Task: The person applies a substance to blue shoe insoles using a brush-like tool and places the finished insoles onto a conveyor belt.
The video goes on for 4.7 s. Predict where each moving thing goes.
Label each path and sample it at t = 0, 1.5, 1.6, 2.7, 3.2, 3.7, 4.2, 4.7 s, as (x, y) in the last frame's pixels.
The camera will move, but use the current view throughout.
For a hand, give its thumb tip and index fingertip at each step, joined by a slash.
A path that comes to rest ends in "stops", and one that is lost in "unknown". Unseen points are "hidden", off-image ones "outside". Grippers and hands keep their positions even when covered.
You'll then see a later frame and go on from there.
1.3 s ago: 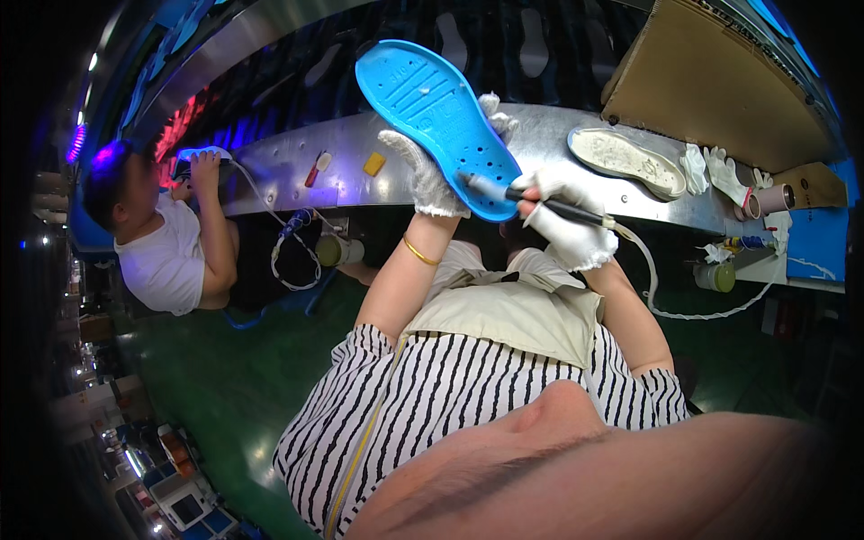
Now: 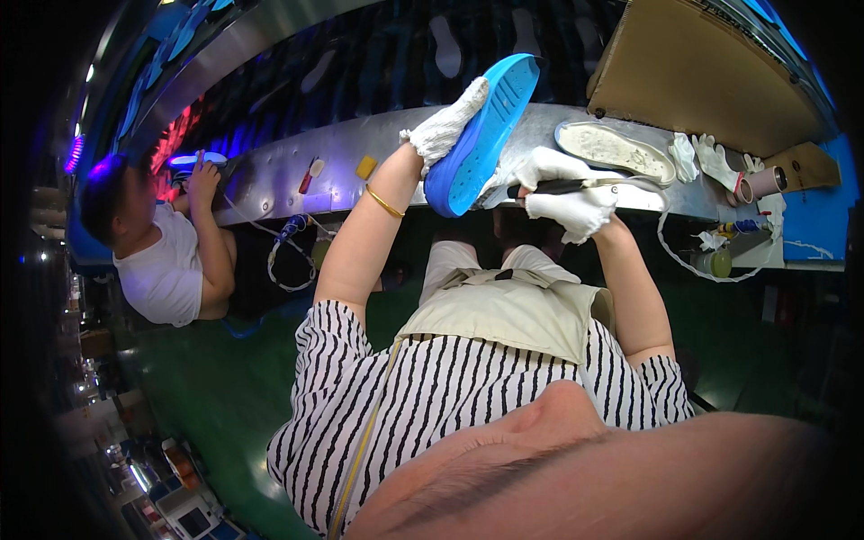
black-handled glue brush with hose: (543, 188) (533, 199) (535, 195) (529, 199) (534, 187) (525, 208) (530, 194) (554, 178)
blue shoe insole: (486, 136) (484, 166) (483, 166) (472, 118) (458, 104) (464, 101) (513, 116) (522, 143)
left hand: (482, 81)/(506, 111) (435, 137)/(493, 127) (433, 136)/(492, 125) (418, 127)/(481, 105) (402, 123)/(463, 91) (405, 100)/(478, 85) (468, 90)/(505, 108) (507, 99)/(534, 132)
right hand: (529, 201)/(527, 187) (517, 201)/(517, 180) (518, 202)/(519, 180) (514, 206)/(522, 197) (518, 192)/(521, 184) (515, 219)/(520, 209) (521, 206)/(519, 192) (546, 195)/(543, 185)

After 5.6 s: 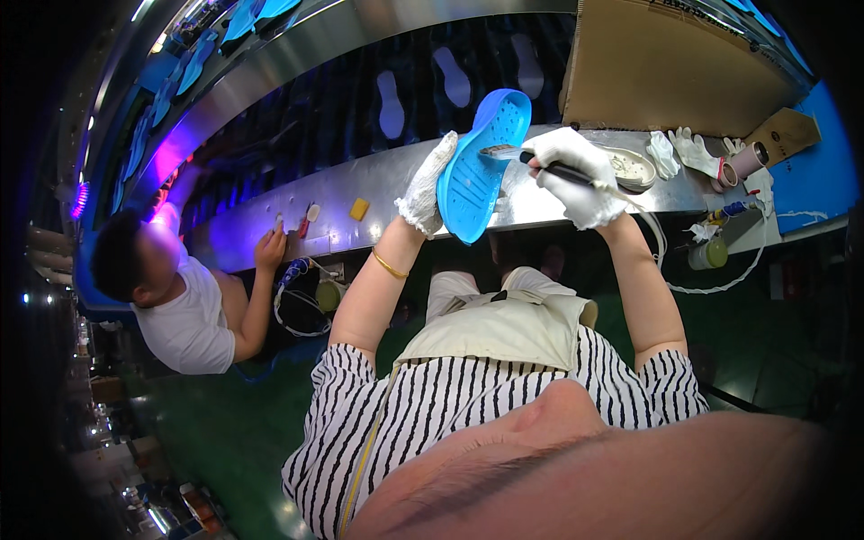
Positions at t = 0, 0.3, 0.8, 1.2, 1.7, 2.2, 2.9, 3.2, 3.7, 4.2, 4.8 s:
black-handled glue brush with hose: (545, 163) (550, 194) (542, 165) (552, 154) (584, 139) (601, 151) (552, 156) (565, 170) (546, 172) (498, 173) (480, 225)
blue shoe insole: (482, 163) (464, 143) (466, 141) (466, 139) (449, 66) outside outside outside outside hidden hidden
blue shoe insole: (278, 5) (278, 5) (278, 5) (278, 5) (278, 5) (278, 5) outside outside (396, 265) (460, 237) (456, 232)
left hand: (448, 134)/(494, 144) (419, 119)/(470, 124) (415, 129)/(475, 130) (416, 126)/(475, 128) (376, 35)/(482, 39) outside outside outside (350, 149)/(376, 187) (401, 194)/(453, 169) (392, 193)/(452, 174)
right hand: (547, 174)/(542, 164) (555, 203)/(550, 195) (542, 172)/(547, 159) (565, 158)/(563, 146) (605, 151)/(606, 138) (615, 159)/(618, 147) (549, 167)/(557, 151) (557, 176)/(562, 162) (544, 174)/(549, 162) (493, 183)/(496, 164) (473, 234)/(470, 213)

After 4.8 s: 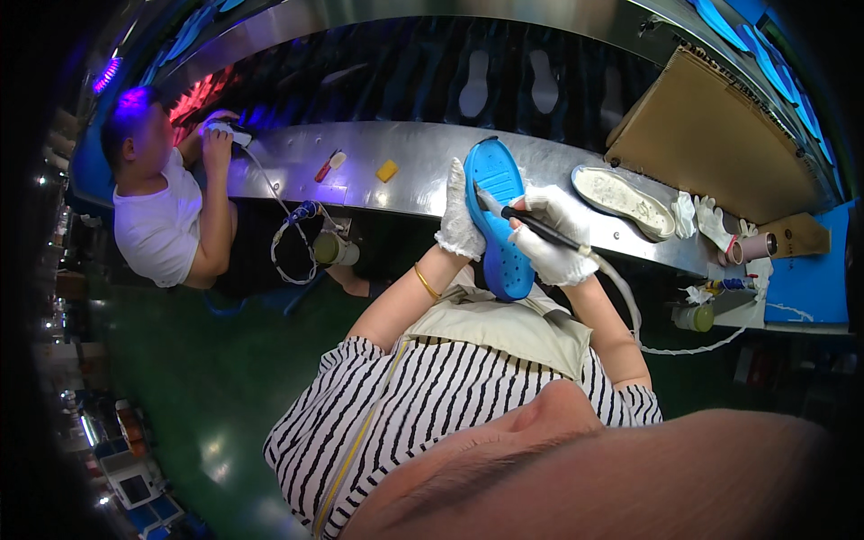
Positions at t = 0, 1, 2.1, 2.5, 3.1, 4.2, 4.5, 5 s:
black-handled glue brush with hose: (527, 220) (529, 240) (549, 225) (564, 215) (581, 190) (548, 217) (561, 206) (560, 210)
blue shoe insole: (498, 219) (479, 162) (527, 160) (522, 162) (472, 150) (510, 175) (509, 166) (520, 130)
left hand: (446, 161)/(505, 164) (418, 157)/(507, 146) (527, 122)/(537, 149) (530, 119)/(533, 144) (433, 92)/(491, 107) (465, 144)/(518, 143) (454, 136)/(517, 136) (462, 130)/(530, 125)
right hand: (517, 226)/(521, 206) (520, 248)/(525, 237) (538, 236)/(538, 225) (550, 224)/(550, 212) (577, 198)/(585, 186) (539, 224)/(544, 205) (552, 211)/(555, 198) (553, 213)/(559, 205)

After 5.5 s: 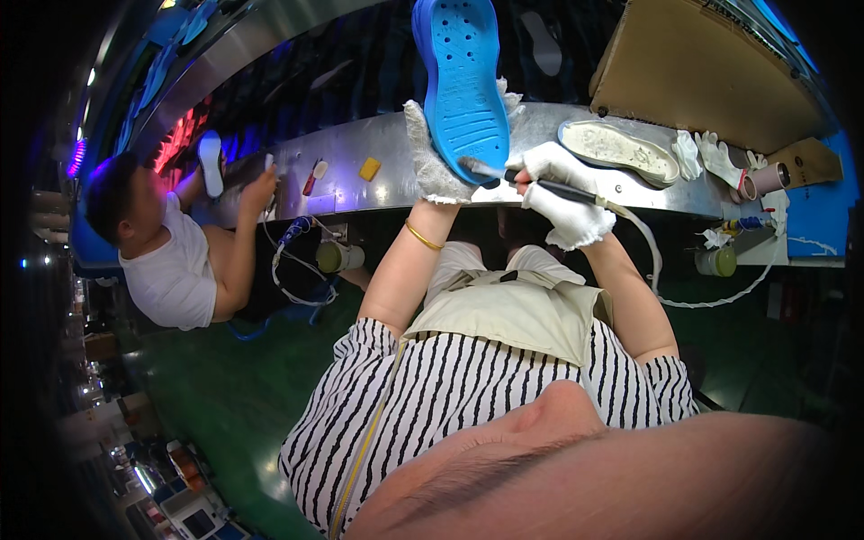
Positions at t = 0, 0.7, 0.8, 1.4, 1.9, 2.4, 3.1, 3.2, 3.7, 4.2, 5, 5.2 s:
black-handled glue brush with hose: (532, 181) (535, 178) (532, 183) (560, 172) (618, 114) (582, 169) (642, 156) (629, 148) (606, 152) (582, 154) (585, 167) (562, 166)
blue shoe insole: (463, 86) (507, 97) (518, 102) (527, 145) (525, 141) (507, 109) outside stops
blue shoe insole: hidden hidden hidden hidden outside outside outside outside outside outside (435, 238) (463, 237)
left hand: (399, 104)/(480, 76) (444, 79)/(503, 87) (461, 78)/(508, 95) (506, 98)/(536, 137) (483, 103)/(537, 128) (467, 80)/(512, 96) outside outside outside outside (369, 95)/(384, 148) (392, 167)/(463, 158)
right hand: (526, 191)/(526, 182) (536, 191)/(536, 179) (529, 197)/(528, 185) (557, 193)/(551, 180) (612, 112)/(613, 102) (574, 177)/(578, 167) (632, 164)/(642, 156) (622, 160)/(630, 148) (602, 162)/(605, 152) (577, 166)/(576, 154) (570, 176)/(575, 165) (552, 180)/(554, 168)

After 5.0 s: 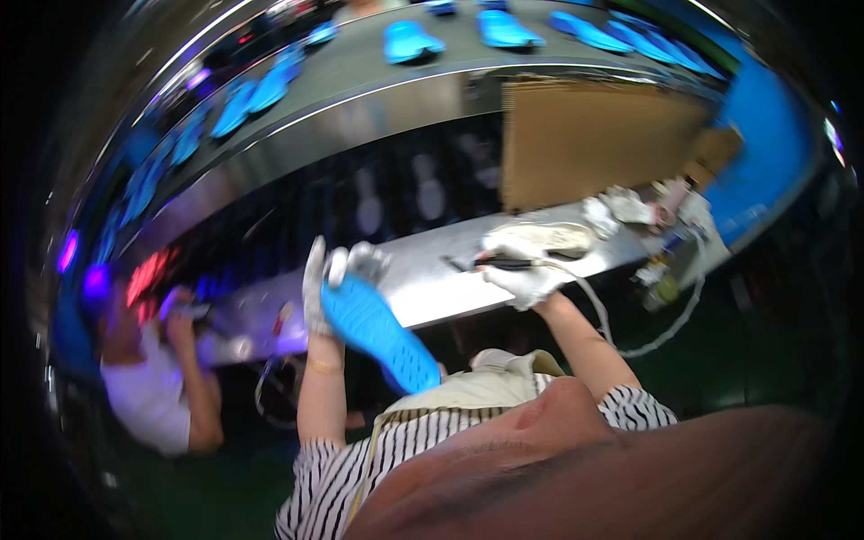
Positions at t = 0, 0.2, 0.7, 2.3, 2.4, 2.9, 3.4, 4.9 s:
black-handled glue brush with hose: (494, 262) (473, 266) (452, 261) (462, 301) (461, 301) (462, 300) (469, 294) (463, 285)
blue shoe insole: (378, 333) (406, 340) (430, 313) (381, 275) (378, 272) (392, 253) (416, 258) (438, 294)
left hand: (318, 242)/(335, 282) (344, 299)/(399, 282) (378, 290)/(429, 262) (340, 294)/(403, 247) (337, 293)/(400, 243) (362, 275)/(415, 236) (412, 226)/(432, 238) (401, 272)/(439, 261)
right hand: (484, 273)/(486, 263) (468, 280)/(467, 270) (443, 268)/(445, 256) (455, 319)/(457, 309) (455, 319)/(456, 308) (460, 311)/(457, 300) (465, 309)/(460, 297) (458, 290)/(456, 275)

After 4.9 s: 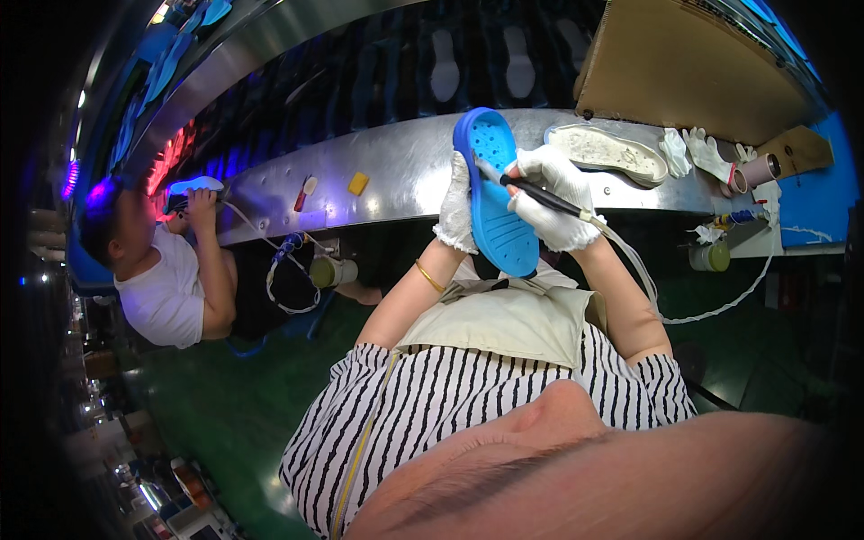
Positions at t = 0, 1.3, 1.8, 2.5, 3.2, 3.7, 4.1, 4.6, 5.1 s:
black-handled glue brush with hose: (527, 188) (521, 202) (527, 188) (521, 186) (538, 186) (516, 208) (512, 204) (588, 95) (555, 184)
blue shoe insole: (495, 193) (468, 120) (462, 105) (488, 106) (521, 156) (486, 120) (488, 120) (500, 146) (474, 108)
left hand: (453, 154)/(501, 148) (411, 133)/(480, 109) (407, 123)/(474, 96) (422, 100)/(479, 102) (498, 118)/(522, 146) (442, 110)/(495, 110) (444, 121)/(487, 113) (449, 130)/(512, 135) (425, 96)/(475, 98)
right hand: (519, 191)/(520, 173) (514, 204)/(515, 192) (515, 199)/(515, 189) (521, 203)/(521, 189) (534, 199)/(530, 189) (511, 211)/(508, 200) (508, 207)/(506, 193) (575, 101)/(578, 92) (554, 187)/(555, 179)

